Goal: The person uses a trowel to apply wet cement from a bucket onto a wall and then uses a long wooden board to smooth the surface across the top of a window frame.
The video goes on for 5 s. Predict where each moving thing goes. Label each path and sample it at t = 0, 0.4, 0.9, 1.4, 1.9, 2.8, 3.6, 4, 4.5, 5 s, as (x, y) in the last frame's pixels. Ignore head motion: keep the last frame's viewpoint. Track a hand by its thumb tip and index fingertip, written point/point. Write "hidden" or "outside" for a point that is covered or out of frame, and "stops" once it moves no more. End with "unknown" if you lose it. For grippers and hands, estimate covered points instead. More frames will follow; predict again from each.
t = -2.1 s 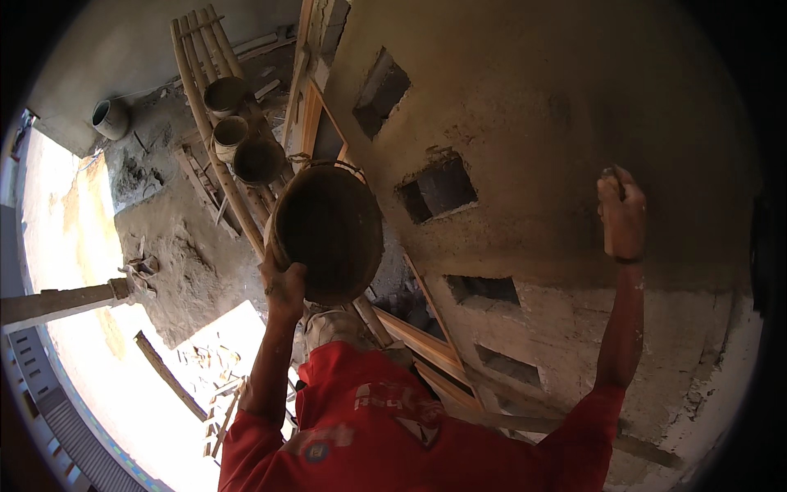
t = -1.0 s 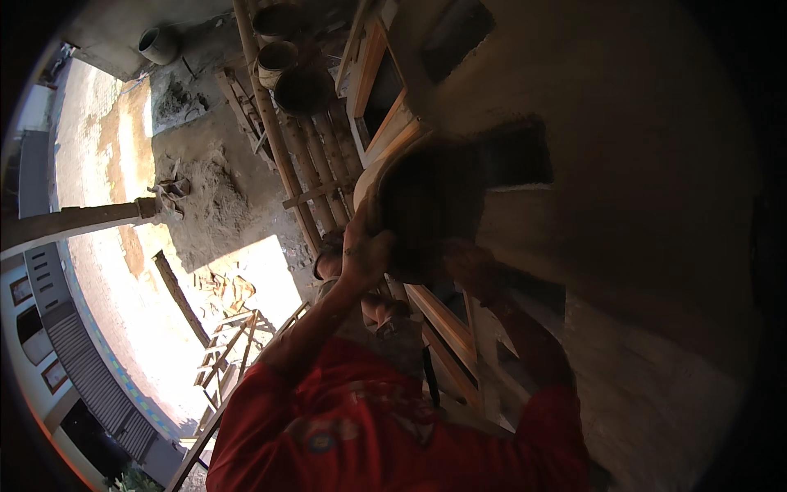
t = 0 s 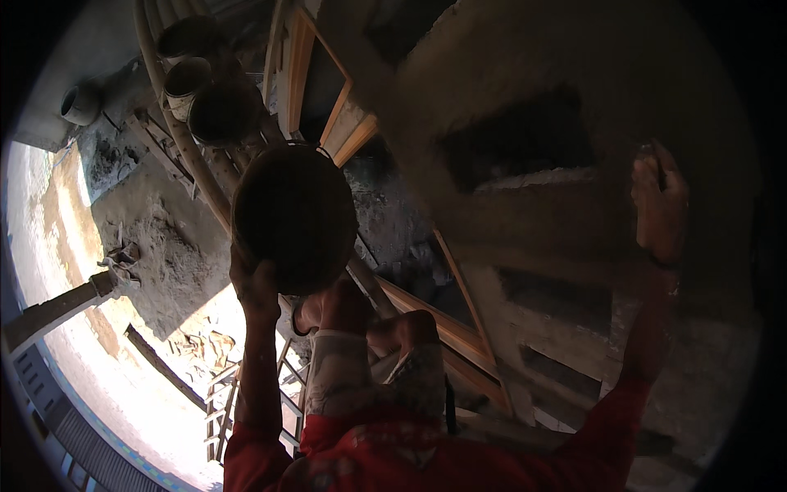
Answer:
cement-coated bucket: (294, 219) (331, 202) (341, 203) (330, 193) (301, 196) (324, 199) (274, 198) (279, 201) (321, 203) (323, 206)
wooden-handled trowel: (646, 154) (385, 202) (355, 217) (356, 201) (413, 168) (334, 216) (318, 214) (423, 166) (348, 210) (337, 215)
left hand: (268, 262)/(254, 232) (306, 237)/(298, 199) (322, 218)/(319, 194) (308, 214)/(305, 191) (282, 221)/(277, 201) (309, 221)/(304, 197) (261, 226)/(252, 208) (267, 228)/(258, 209) (304, 227)/(299, 206) (306, 229)/(302, 209)
right hand: (624, 163)/(624, 144) (416, 227)/(412, 210) (356, 230)/(352, 220) (377, 220)/(379, 207) (419, 178)/(425, 162) (347, 225)/(344, 213) (351, 219)/(348, 200) (415, 177)/(423, 164) (355, 221)/(352, 210) (355, 233)/(357, 222)

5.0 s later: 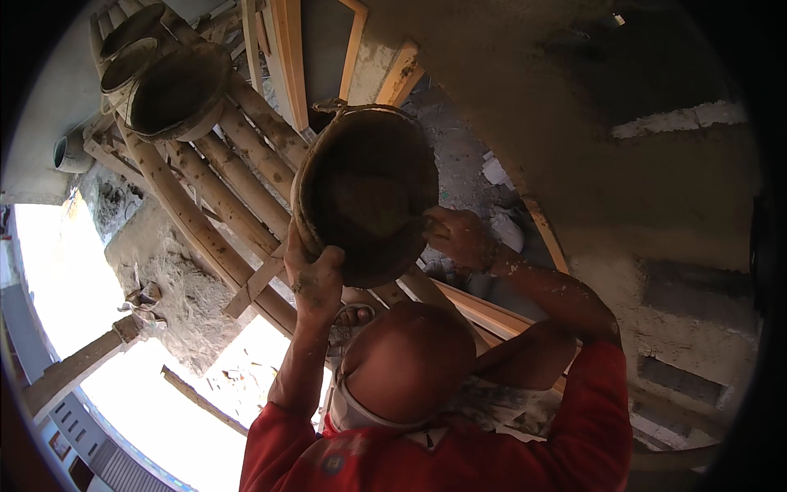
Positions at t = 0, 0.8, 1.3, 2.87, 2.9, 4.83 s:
cement-coated bucket: (365, 196) (379, 192) (379, 199) hidden hidden (245, 160)
wooden-handled trowel: (391, 212) (607, 239) (379, 228) hidden hidden (261, 159)
long wooden board: (642, 463) (642, 463) (642, 463) (642, 463) (642, 463) (618, 362)
left hand: (335, 249)/(321, 208) (319, 245)/(301, 205) (327, 255)/(313, 217) (241, 209)/(242, 200) (254, 201)/(254, 194) (481, 331)/(480, 329)
right hand: (430, 239)/(429, 218) (598, 249)/(603, 233) (456, 249)/(444, 225) (656, 384)/(672, 379) (661, 396)/(676, 395) unknown

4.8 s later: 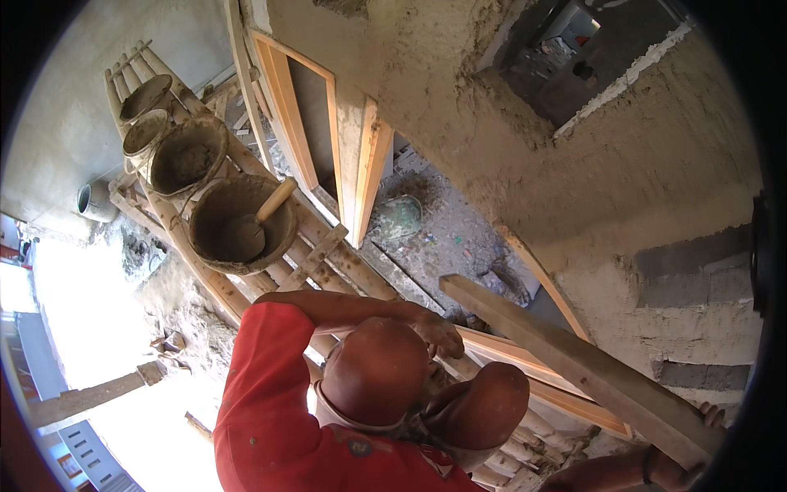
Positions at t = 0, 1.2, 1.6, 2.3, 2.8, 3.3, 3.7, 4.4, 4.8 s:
long wooden board: (596, 371) (458, 263) (442, 237) (424, 193) (421, 185) (433, 181) (453, 174) (437, 175) (473, 157)
left hand: (452, 356)/(459, 357) (382, 187)/(390, 183) (380, 169)/(384, 171) (343, 114)/(348, 119) (337, 104)/(341, 110) (338, 91)/(348, 93) (352, 80)/(362, 82) (331, 72)/(341, 75) (358, 47)/(369, 53)

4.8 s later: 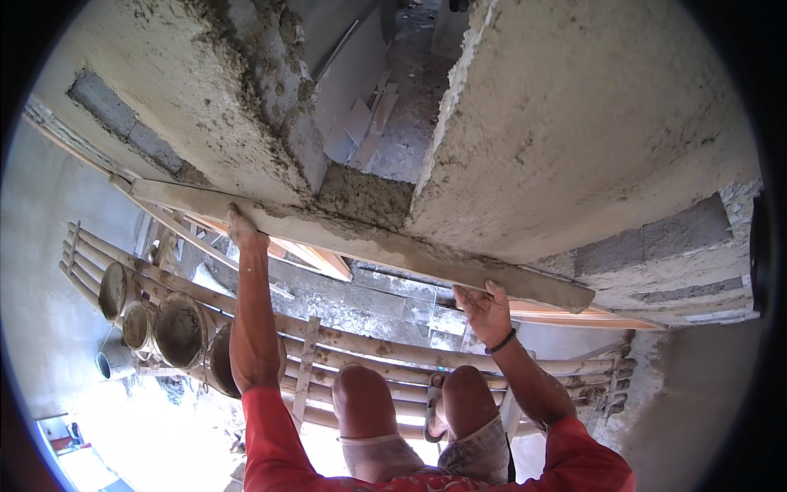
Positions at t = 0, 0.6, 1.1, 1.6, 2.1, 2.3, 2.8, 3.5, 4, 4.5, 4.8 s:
wooden-handled trowel: (256, 340) (256, 340) (256, 340) (256, 340) (256, 340) (256, 340) (256, 340) (240, 357) (234, 337) (189, 352) (152, 387)
long wooden board: (363, 241) (413, 212) (324, 412) outside outside hidden hidden outside outside hidden hidden
left hand: (230, 204)/(242, 194) (220, 170)/(243, 159) (144, 340)/(162, 314) unknown
right hand: (490, 282)/(470, 278) (632, 284)/(611, 275) (596, 427)/(569, 423) outside (191, 461)/(194, 475) (184, 447)/(190, 464) (260, 391)/(270, 388) (253, 359)/(236, 339) (254, 338)/(249, 321) (239, 338)/(242, 331) (258, 375)/(243, 356)

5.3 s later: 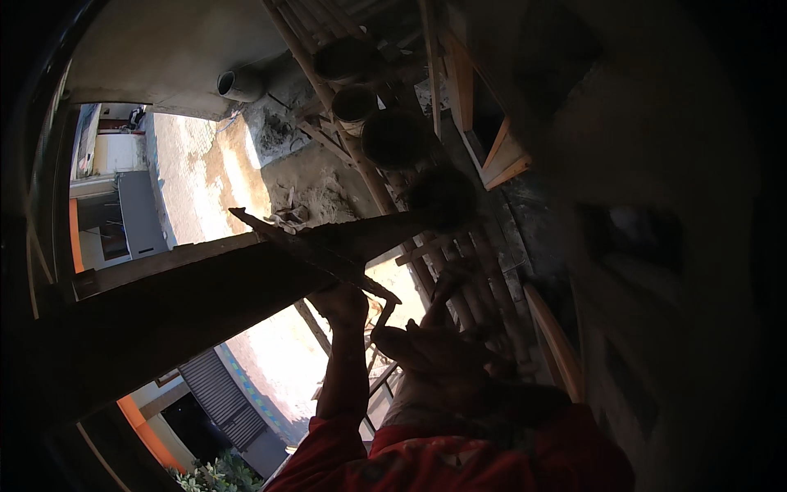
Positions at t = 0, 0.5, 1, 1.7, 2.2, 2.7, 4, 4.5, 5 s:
wooden-handled trowel: (338, 268) (441, 248) (464, 213) (468, 222) stops
long wooden board: (234, 289) (252, 292) (281, 319) (332, 300) (499, 234) (520, 215) (548, 199) (547, 217) (541, 210)
left hand: (348, 265)/(325, 250) (326, 266)/(293, 257) (193, 353)/(163, 310) (352, 330)/(333, 288) (497, 216)/(495, 213) (510, 171)/(509, 168) (501, 92)/(508, 90) (518, 144)/(520, 142) (520, 166)/(518, 162)
right hand: (412, 366)/(394, 332) (451, 276)/(453, 248) (465, 225)/(472, 215) (520, 350)/(527, 344) (549, 373)/(563, 372) (553, 322)/(560, 321) (573, 287)/(577, 282) (574, 322)/(578, 316) (576, 330)/(581, 322)

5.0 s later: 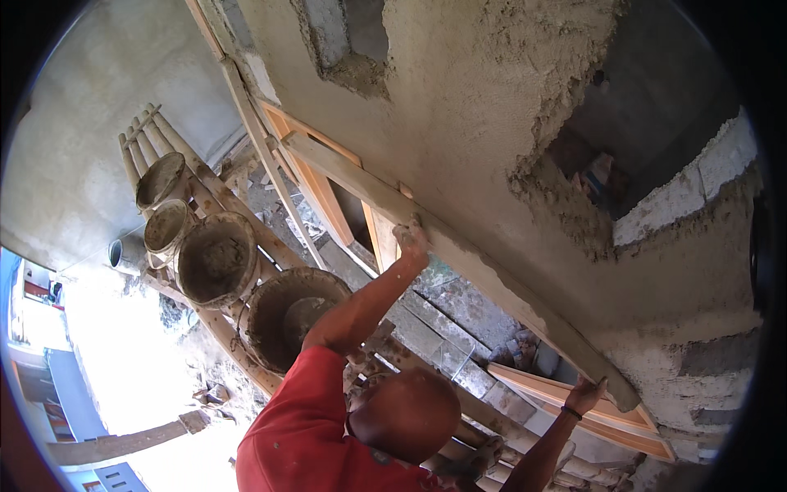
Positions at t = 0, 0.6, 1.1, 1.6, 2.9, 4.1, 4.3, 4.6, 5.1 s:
long wooden board: (473, 264) (491, 244) (519, 253) (530, 265) (569, 246) (576, 229) (577, 215) (602, 183) (648, 169)
left hand: (416, 222)/(412, 220) (378, 147)/(386, 148) (357, 132)/(366, 132) (366, 132)/(377, 132) (326, 75)/(337, 78) (316, 37)/(336, 59) (360, 58)/(340, 66) (307, 11)/(285, 18) outside/(326, 4)
right hand: (607, 380)/(605, 367) (603, 359)/(603, 345) (618, 352)/(620, 340) (621, 364)/(619, 351) (669, 330)/(668, 316) (678, 343)/(673, 332) (685, 357)/(683, 345) (746, 289)/(733, 286) (739, 340)/(734, 328)

